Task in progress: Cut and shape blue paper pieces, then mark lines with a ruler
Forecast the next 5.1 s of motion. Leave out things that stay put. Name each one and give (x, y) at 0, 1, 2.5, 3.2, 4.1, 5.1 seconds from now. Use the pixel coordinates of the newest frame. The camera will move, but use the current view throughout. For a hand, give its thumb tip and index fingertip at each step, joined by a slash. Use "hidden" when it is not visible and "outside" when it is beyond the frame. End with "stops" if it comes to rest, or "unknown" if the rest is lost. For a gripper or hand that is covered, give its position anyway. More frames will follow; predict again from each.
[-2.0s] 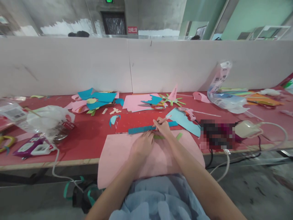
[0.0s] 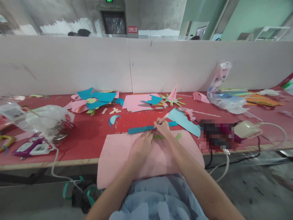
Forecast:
right hand: (155, 122)/(159, 125) (156, 121)/(159, 125) (157, 121)/(160, 124) (158, 121)/(161, 124) (158, 121)/(161, 124) (160, 117)/(162, 122)

